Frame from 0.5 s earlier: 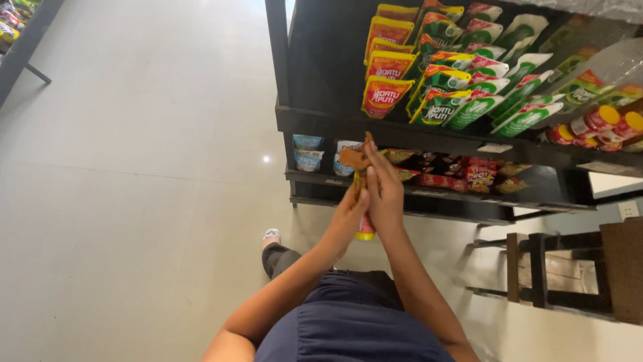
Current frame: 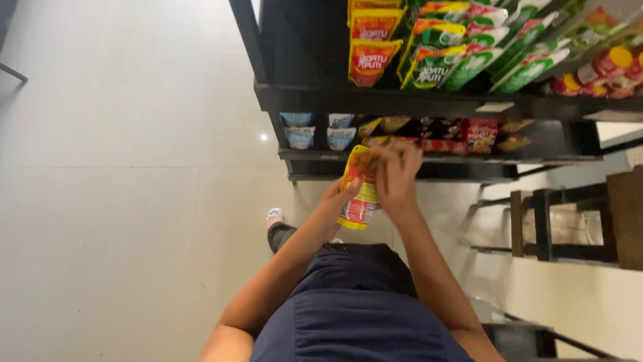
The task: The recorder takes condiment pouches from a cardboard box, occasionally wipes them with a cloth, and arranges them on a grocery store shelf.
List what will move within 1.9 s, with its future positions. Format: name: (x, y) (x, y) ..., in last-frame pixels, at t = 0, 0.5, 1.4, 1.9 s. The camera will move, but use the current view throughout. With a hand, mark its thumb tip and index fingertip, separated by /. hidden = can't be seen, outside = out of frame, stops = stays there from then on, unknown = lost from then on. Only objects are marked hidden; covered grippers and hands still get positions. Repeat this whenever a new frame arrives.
red and yellow Datu Puti pouch: (358, 188) (360, 185) (322, 154) (341, 174)
brown patterned cloth: (376, 161) (385, 179) (340, 197) (373, 166)
left hand: (353, 178)/(365, 175) (345, 174)/(359, 174) (306, 132)/(323, 135) (342, 148)/(350, 147)
right hand: (382, 164)/(377, 149) (367, 178)/(373, 162) (336, 199)/(342, 184) (357, 162)/(358, 155)

